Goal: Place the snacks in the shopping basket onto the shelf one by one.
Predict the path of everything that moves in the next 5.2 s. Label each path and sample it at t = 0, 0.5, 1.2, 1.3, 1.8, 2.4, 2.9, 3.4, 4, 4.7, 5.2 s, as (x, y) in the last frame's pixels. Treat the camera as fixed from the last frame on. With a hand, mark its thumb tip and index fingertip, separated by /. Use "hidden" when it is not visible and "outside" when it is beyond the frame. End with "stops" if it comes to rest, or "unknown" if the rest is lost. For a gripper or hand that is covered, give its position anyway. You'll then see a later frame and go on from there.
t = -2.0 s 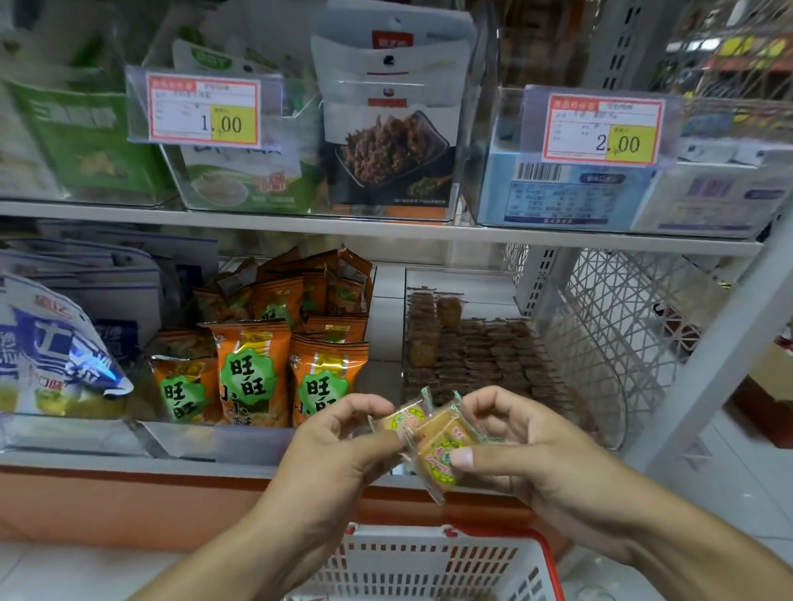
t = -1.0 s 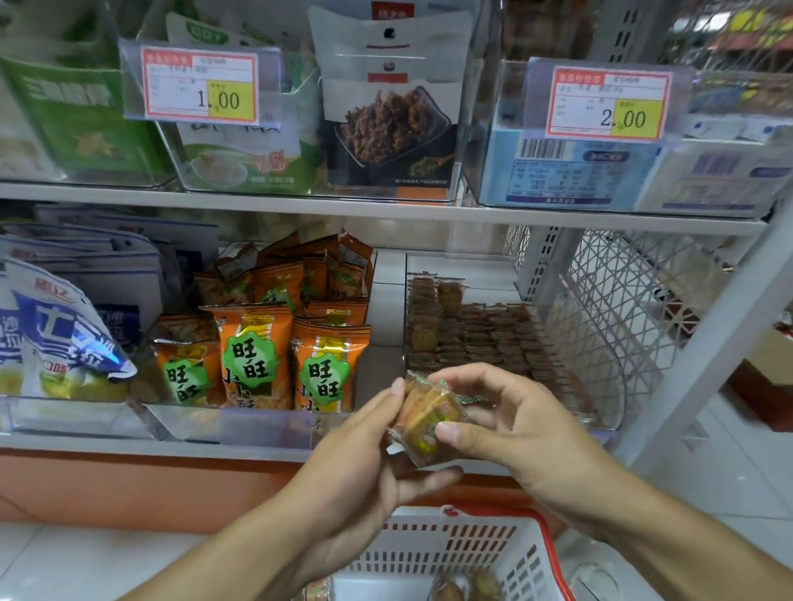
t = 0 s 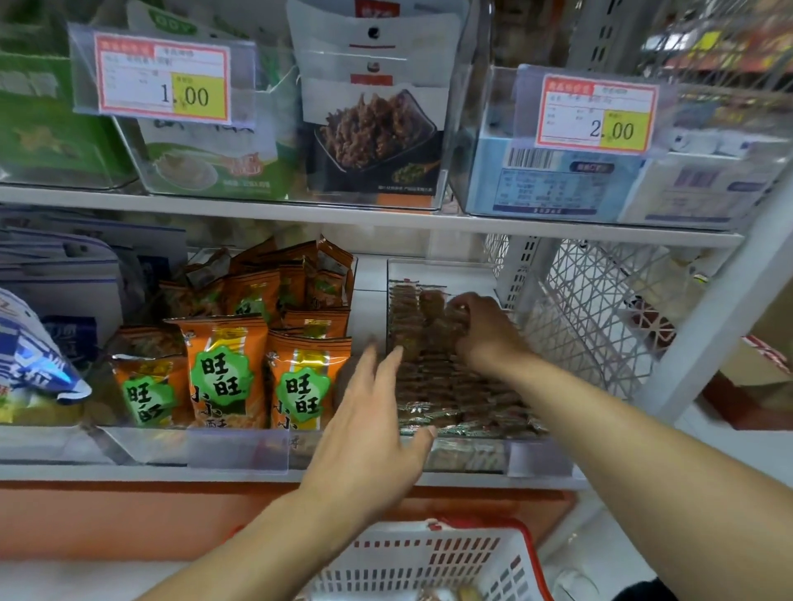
bunch of small wrapped snacks: (456, 320) (436, 308) (436, 317) stops
bunch of small wrapped snacks: hidden hidden hidden hidden hidden hidden outside outside (425, 494) (470, 420) (460, 428)
bunch of small wrapped snacks: hidden hidden hidden hidden hidden hidden hidden outside (371, 506) (389, 427) (380, 461)
left hand: (437, 419)/(399, 332) (445, 432)/(409, 345) (424, 525)/(414, 483) (404, 581)/(401, 548) outside outside outside outside (411, 463)/(439, 483) (420, 420)/(425, 407) (405, 406)/(416, 431)
right hand: (450, 340)/(448, 305) (435, 319)/(448, 289) (484, 378)/(467, 371) (455, 459)/(437, 465) outside/(450, 595) outside outside outside (422, 543)/(400, 478) (475, 415)/(442, 411) (457, 443)/(449, 395)

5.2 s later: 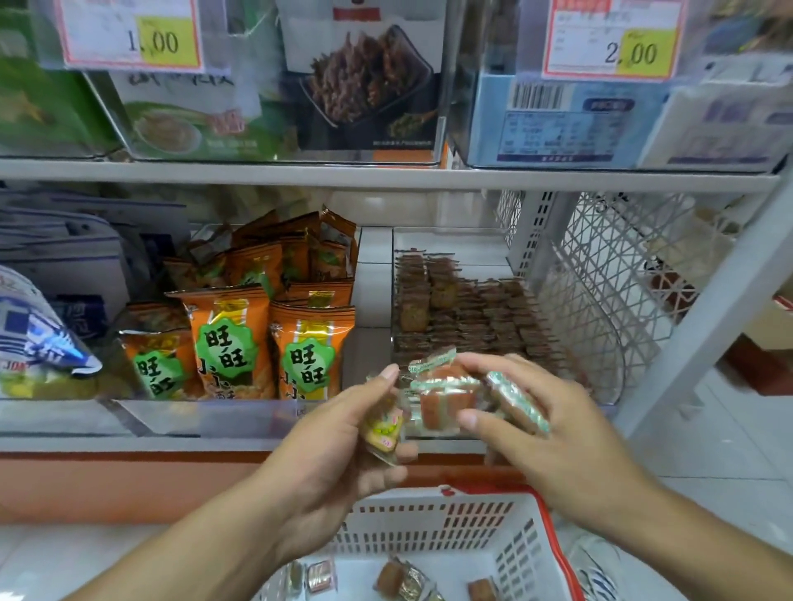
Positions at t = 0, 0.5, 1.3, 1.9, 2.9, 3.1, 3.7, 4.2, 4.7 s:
bunch of small wrapped snacks: (465, 394) (447, 403) (463, 406) (463, 398) (462, 400) (468, 420) (471, 351) (452, 304) (448, 309)
bunch of small wrapped snacks: (384, 427) (387, 422) (381, 411) (377, 394) (371, 384) (389, 397) (390, 361) (411, 366) (409, 369)
left hand: (407, 373)/(421, 398) (419, 422)/(424, 399) (434, 415)/(421, 395) (419, 402)/(404, 383) (432, 403)/(400, 362) (449, 428)/(421, 376) (416, 359)/(408, 332) (433, 369)/(386, 318) (433, 368)/(390, 320)
right hand: (463, 408)/(453, 360) (478, 414)/(458, 357) (487, 417)/(454, 365) (477, 419)/(457, 411) (485, 425)/(473, 377) (482, 446)/(479, 374) (481, 377)/(476, 324) (452, 316)/(455, 283) (461, 321)/(447, 278)

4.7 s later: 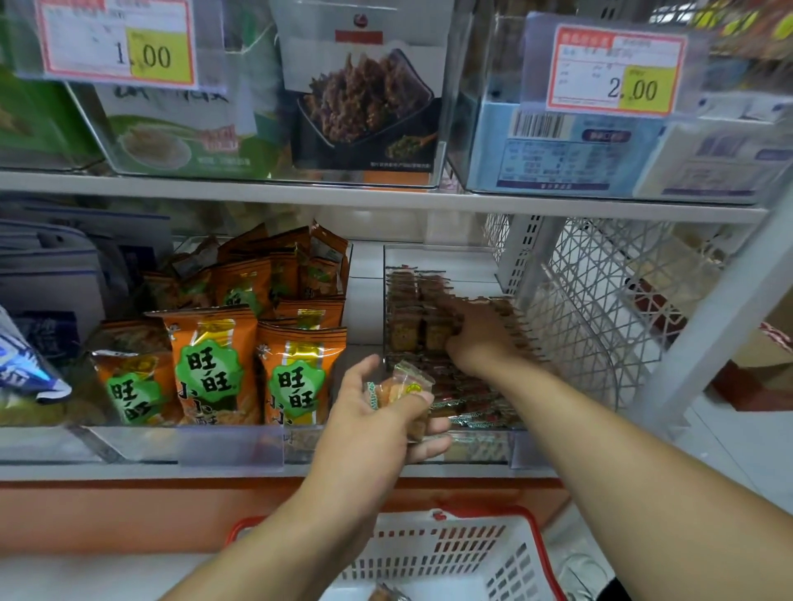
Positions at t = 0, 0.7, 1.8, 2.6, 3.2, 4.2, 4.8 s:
bunch of small wrapped snacks: (401, 393) (383, 389) (419, 396) (482, 348) (470, 290) (468, 292) (460, 294)
left hand: (427, 393)/(382, 341) (365, 360)/(389, 359) (408, 385)/(401, 372) (465, 409)/(442, 348) (489, 432)/(472, 356) (484, 437)/(480, 367) outside
right hand: (453, 340)/(438, 296) (424, 310)/(425, 297) (421, 418)/(416, 379) (469, 373)/(475, 345) (476, 292)/(469, 272) (471, 287)/(482, 263) outside/(411, 596)

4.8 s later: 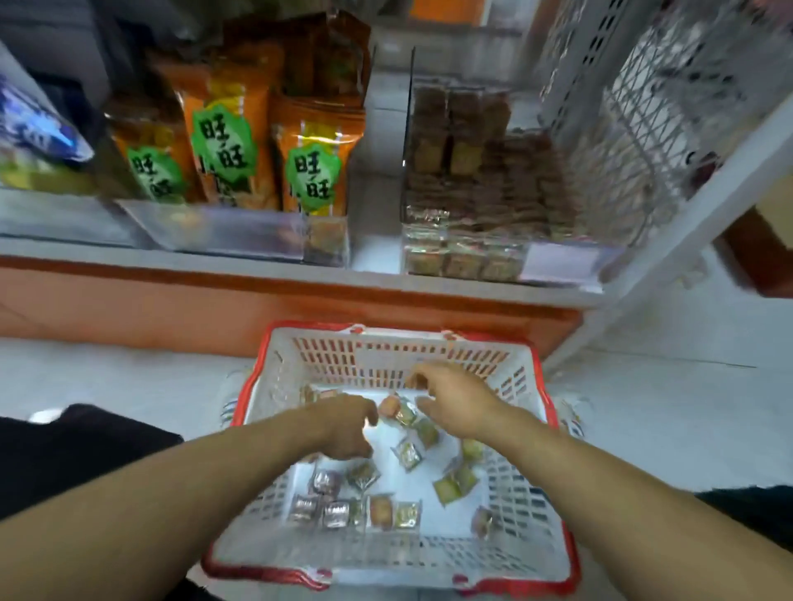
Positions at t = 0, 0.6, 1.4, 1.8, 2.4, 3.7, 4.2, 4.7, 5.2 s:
bunch of small wrapped snacks: (394, 513) (384, 511) (372, 487) (378, 493) (404, 392) (464, 208) (495, 169) (477, 165) (486, 153)
bunch of small wrapped snacks: (338, 512) (351, 512) (356, 509) (360, 513) (363, 395) (393, 182) (376, 138) (396, 153) (389, 136)
left hand: (372, 447)/(374, 416) (340, 504)/(347, 461) (343, 515)/(349, 500) (348, 527)/(356, 503) (380, 381)/(382, 386) (432, 193)/(433, 197) (402, 144)/(409, 154) (464, 201)/(436, 186) (443, 194)/(437, 190)
right hand: (420, 397)/(413, 385) (390, 495)/(392, 471) (369, 505)/(367, 462) (377, 512)/(378, 482) (426, 416)/(417, 383) (476, 230)/(430, 237) (510, 190)/(462, 175) (490, 197)/(457, 196) (500, 176)/(488, 159)

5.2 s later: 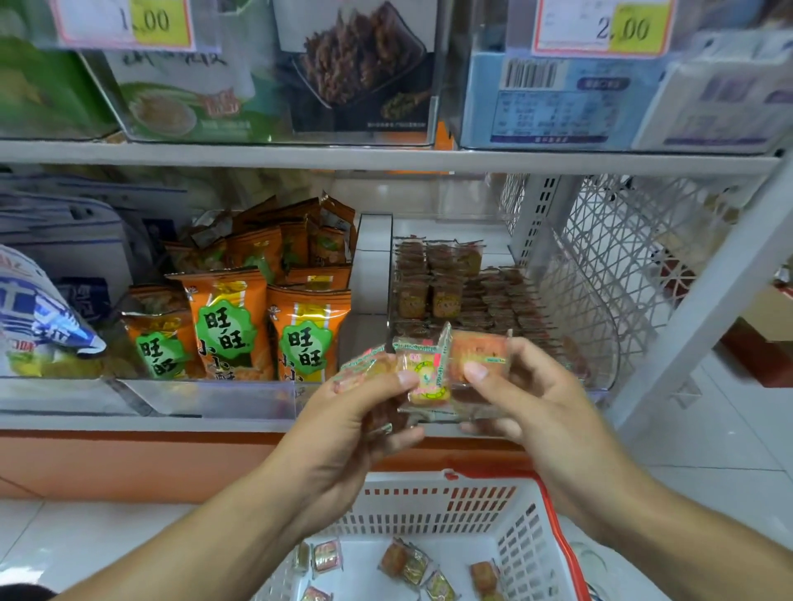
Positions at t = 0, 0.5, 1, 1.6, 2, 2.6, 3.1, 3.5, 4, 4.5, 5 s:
bunch of small wrapped snacks: (452, 367) (436, 360) (441, 377) (459, 381) (499, 280) (474, 263) stops
bunch of small wrapped snacks: (365, 374) (368, 373) (368, 377) (380, 373) (426, 335) (420, 342) (414, 357) (398, 363) (419, 352) (423, 365) (433, 360)
left hand: (422, 387)/(417, 375) (416, 385)/(419, 376) (438, 390)/(413, 361) (435, 365)/(427, 370) (475, 322)/(454, 323) (465, 333)/(462, 336) (415, 305)/(441, 341) (388, 306)/(437, 338) (406, 317)/(442, 333) (413, 330)/(454, 340) (406, 343)/(434, 348)
right hand: (471, 365)/(459, 347) (456, 389)/(457, 335) (461, 385)/(431, 385) (461, 411)/(429, 368) (490, 297)/(493, 283) (476, 276)/(476, 245) (449, 246)/(451, 235) (410, 393)/(413, 342) (453, 341)/(449, 303) (450, 366)/(445, 319) (470, 364)/(456, 319)

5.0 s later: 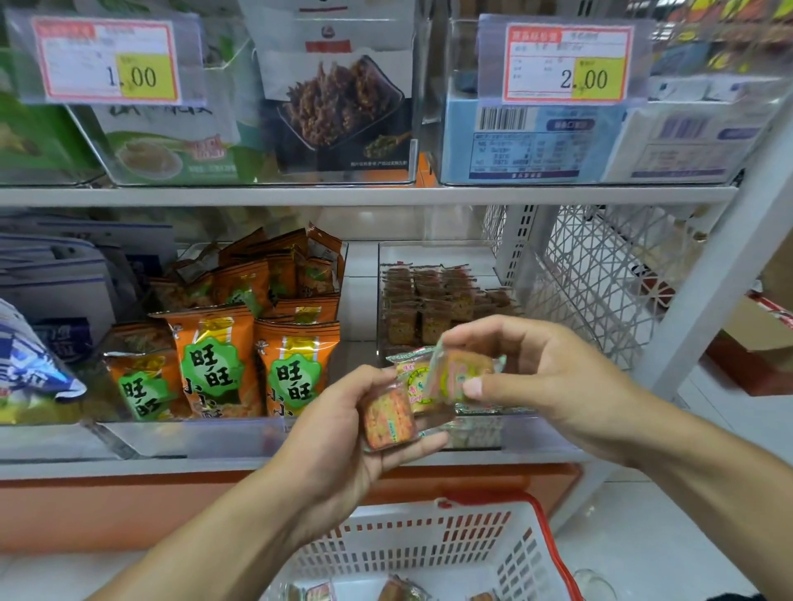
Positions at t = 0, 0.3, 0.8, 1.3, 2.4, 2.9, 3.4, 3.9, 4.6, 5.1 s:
bunch of small wrapped snacks: (424, 390) (428, 421) (442, 415) (422, 408) (472, 312) (467, 318) (469, 318) (463, 326) hidden hidden
left hand: (396, 373)/(425, 377) (417, 390)/(440, 400) (361, 376)/(424, 405) (402, 404)/(403, 368) (484, 419)/(457, 350) (487, 435)/(468, 372) (482, 443)/(472, 368) (435, 490)/(438, 468) outside outside
right hand: (460, 392)/(445, 348) (464, 429)/(436, 370) (477, 425)/(463, 379) (462, 443)/(444, 400) (467, 326)/(474, 285) (474, 330)/(463, 287) (478, 332)/(472, 281) (443, 383)/(435, 391) outside outside

